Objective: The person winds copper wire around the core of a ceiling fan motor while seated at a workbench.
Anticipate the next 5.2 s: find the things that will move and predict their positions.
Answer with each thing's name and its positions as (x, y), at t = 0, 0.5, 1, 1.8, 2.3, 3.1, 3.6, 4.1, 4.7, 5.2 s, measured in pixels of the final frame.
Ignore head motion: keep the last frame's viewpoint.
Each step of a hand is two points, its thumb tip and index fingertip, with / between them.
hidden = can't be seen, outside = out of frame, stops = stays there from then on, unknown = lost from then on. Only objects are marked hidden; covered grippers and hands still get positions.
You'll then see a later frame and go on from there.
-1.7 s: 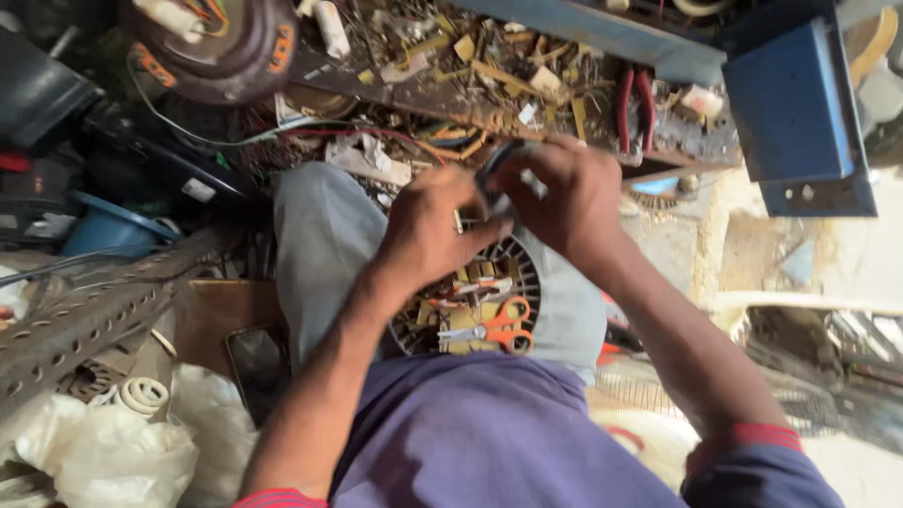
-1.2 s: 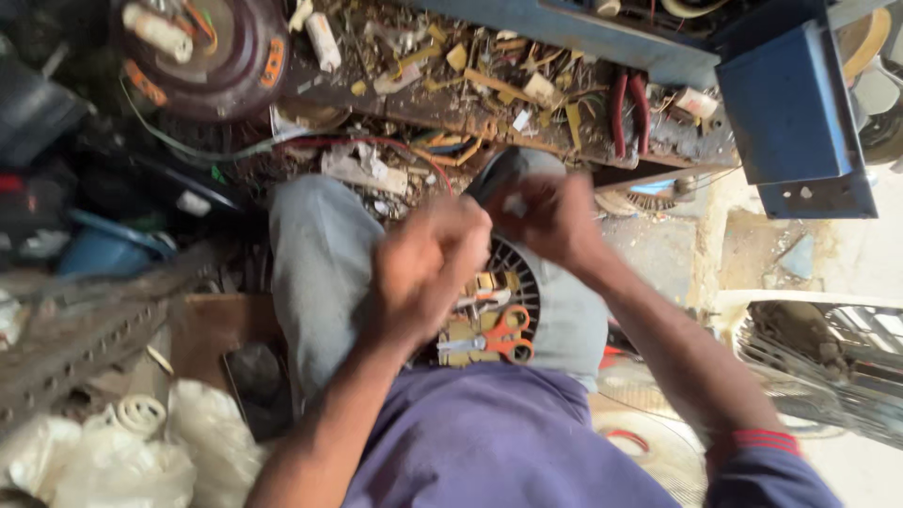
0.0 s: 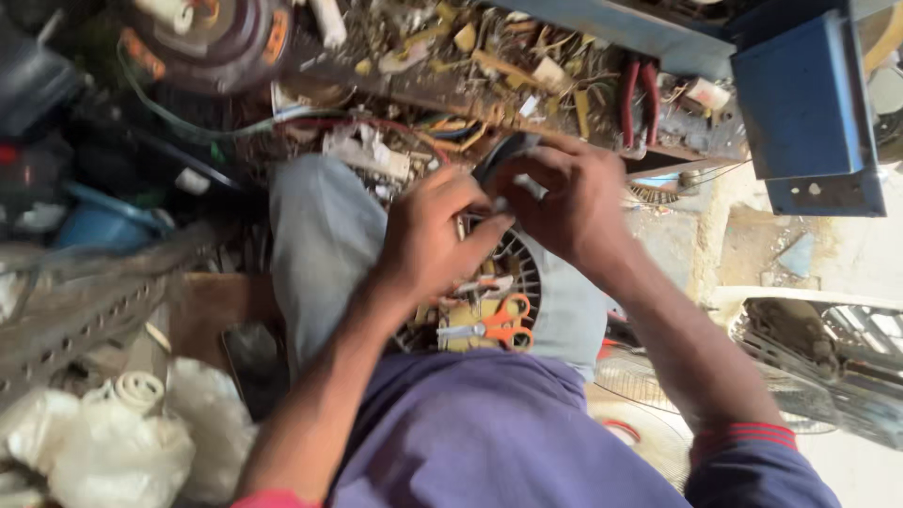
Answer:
thin copper wire: (491, 195) (493, 214) (495, 233) (489, 242) (492, 183) (486, 232) (521, 278) hidden hidden (484, 259)
fan motor stator with shaft: (474, 279) (474, 279) (474, 279) (474, 279) (474, 279) (474, 279) (469, 274) (495, 266) (490, 282) (479, 278)
left hand: (493, 239)/(479, 225) (488, 243)/(484, 240) (497, 297)/(497, 284) (490, 249)/(484, 239) (504, 236)/(486, 223) (477, 239)/(479, 231) (486, 309)/(480, 295) (511, 294)/(517, 275) (493, 300)/(485, 275) (479, 295)/(485, 276)
right hand: (494, 226)/(495, 216) (501, 215)/(499, 201) (510, 238)/(506, 226) (492, 270)/(507, 260) (508, 208)/(519, 200) (484, 253)/(485, 241) (540, 294)/(530, 281) (517, 225)/(522, 192) (523, 296)/(532, 267) (515, 276)/(488, 248)

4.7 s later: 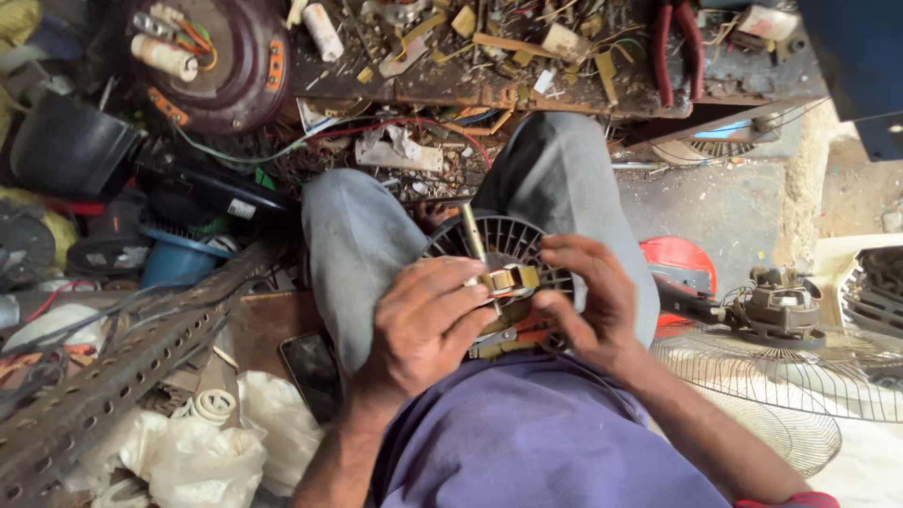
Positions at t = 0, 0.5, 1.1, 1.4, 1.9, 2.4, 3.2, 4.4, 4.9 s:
thin copper wire: hidden (488, 254) (492, 203) (601, 118) (497, 214) (498, 242) (498, 289) hidden hidden
left hand: (494, 302)/(479, 279) (482, 296)/(482, 278) (508, 222)/(493, 217) (511, 316)/(510, 301) (503, 239)/(489, 231) (497, 243)/(490, 242) (472, 252)/(478, 241) (504, 232)/(496, 228) (502, 236)/(493, 232)
right hand: (536, 288)/(543, 256) (522, 270)/(492, 242) (505, 203)/(505, 192) (654, 258)/(660, 251) (508, 214)/(512, 206) (518, 192)/(509, 182) (535, 320)/(527, 311) (511, 217)/(526, 210) (512, 204)/(511, 190)

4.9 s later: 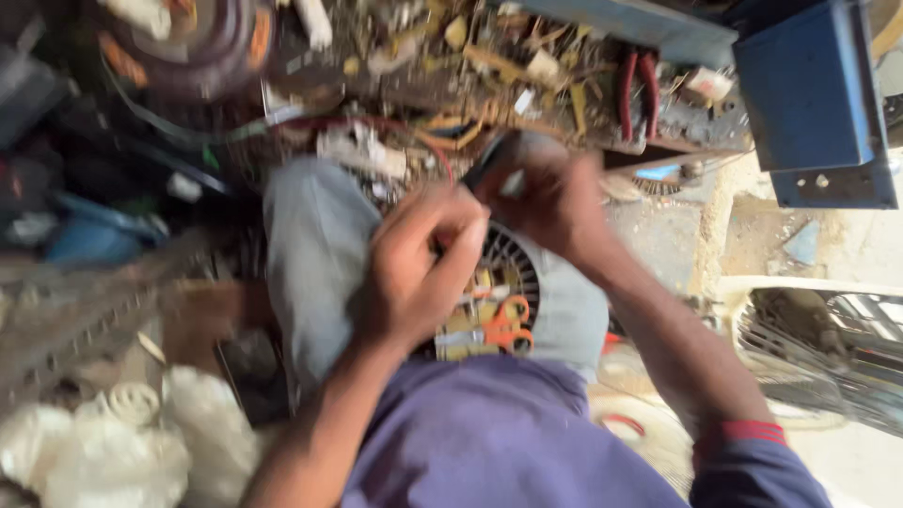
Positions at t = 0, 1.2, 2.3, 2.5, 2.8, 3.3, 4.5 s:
thin copper wire: hidden (484, 193) (490, 218) (495, 223) (502, 230) (536, 273) (485, 259)
left hand: (485, 242)/(476, 237) (484, 232)/(469, 222) (484, 261)/(483, 250) (471, 252)/(468, 240) (490, 304)/(488, 294) (487, 298)/(492, 272) (473, 252)/(468, 243)
right hand: (489, 215)/(489, 201) (499, 204)/(496, 200) (497, 215)/(492, 202) (506, 284)/(512, 271) (522, 233)/(521, 226) (565, 282)/(548, 283) (506, 289)/(498, 287)

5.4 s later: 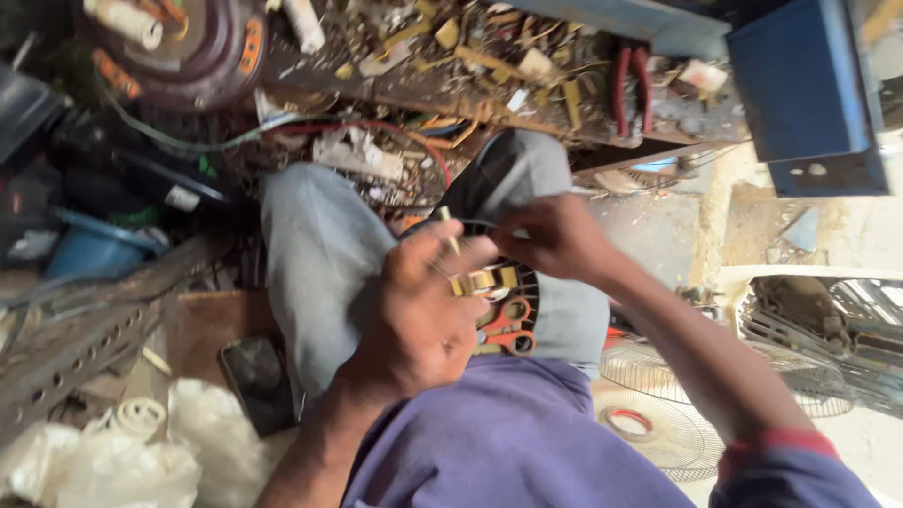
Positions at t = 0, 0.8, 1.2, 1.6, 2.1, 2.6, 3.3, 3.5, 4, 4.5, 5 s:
thin copper wire: (491, 236) (503, 290) (481, 263) (487, 214) (539, 250) (531, 266) (518, 291) (502, 255) (484, 314) (476, 210) (494, 222)
left hand: (474, 305)/(486, 296) (450, 253)/(453, 243) (444, 244)/(449, 233) (473, 297)/(461, 270) (488, 305)/(486, 278) (474, 279)/(470, 271) (473, 316)/(475, 288) (478, 325)/(487, 306) (414, 265)/(423, 251) (462, 284)/(448, 272) (469, 307)/(474, 295)
right hand: (510, 241)/(506, 233) (518, 312)/(517, 295) (549, 389)/(525, 362) (497, 205)/(502, 200) (538, 274)/(538, 264) (530, 322)/(527, 313) (539, 319)/(527, 304) (508, 271)/(504, 264) (511, 357)/(519, 348) (479, 225)/(476, 221) (545, 326)/(523, 310)

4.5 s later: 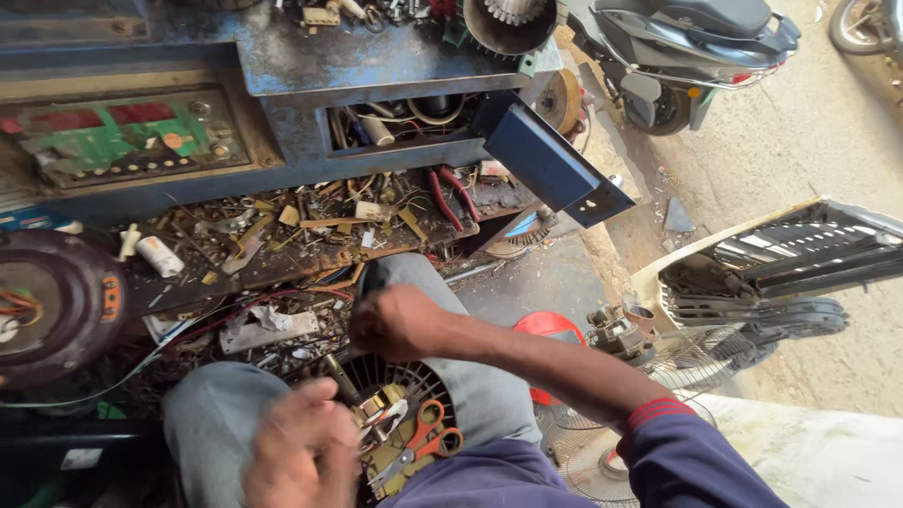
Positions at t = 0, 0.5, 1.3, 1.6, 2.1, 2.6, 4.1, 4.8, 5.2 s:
thin copper wire: (348, 346) (370, 347) (402, 350) (365, 370) (349, 330) (357, 345) (387, 429) (382, 403) (379, 389)
left hand: (355, 417)/(340, 411) (364, 436)/(366, 422) (371, 431)/(366, 415) (361, 381)/(354, 374) (352, 368)/(338, 363) (345, 397)/(340, 390) (336, 395)/(338, 383) (363, 425)/(353, 413) (368, 421)/(364, 408)
right hand: (360, 356)/(357, 353) (446, 419)/(422, 414) (406, 357)/(400, 351) (395, 378)/(395, 374) (370, 343)/(365, 334) (382, 340)/(374, 329) (444, 441)/(428, 440) (388, 401)/(393, 379) (394, 397)/(388, 382)

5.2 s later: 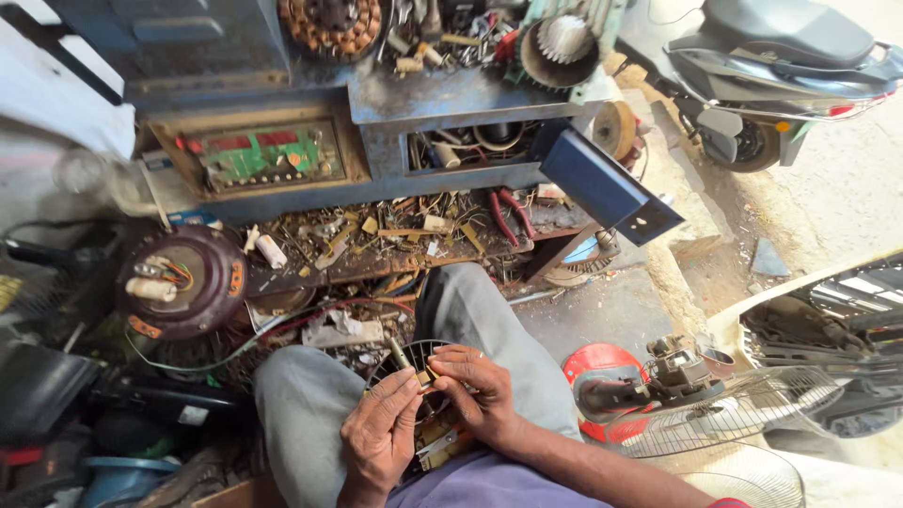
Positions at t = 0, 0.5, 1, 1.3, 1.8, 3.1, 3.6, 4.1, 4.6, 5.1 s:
thin copper wire: (427, 370) (423, 352) (420, 357) (426, 359) hidden hidden (402, 302) (438, 314) (400, 338) (407, 329)
left hand: (416, 394)/(413, 381) (411, 375)/(409, 363) (418, 389)/(412, 376) (418, 392)/(413, 378) (378, 381)/(382, 367) (409, 359)/(406, 355) (397, 361)/(395, 351) (411, 422)/(417, 403) (402, 357)/(398, 351) (395, 363)/(392, 345)
right hand: (441, 379)/(436, 364) (436, 355)/(429, 348) (436, 367)/(408, 364) (430, 361)/(424, 364) (485, 431)/(481, 422) (440, 356)/(433, 351) (412, 326)/(415, 318) (445, 383)/(436, 379) (414, 355)/(422, 346) (427, 330)/(419, 323)

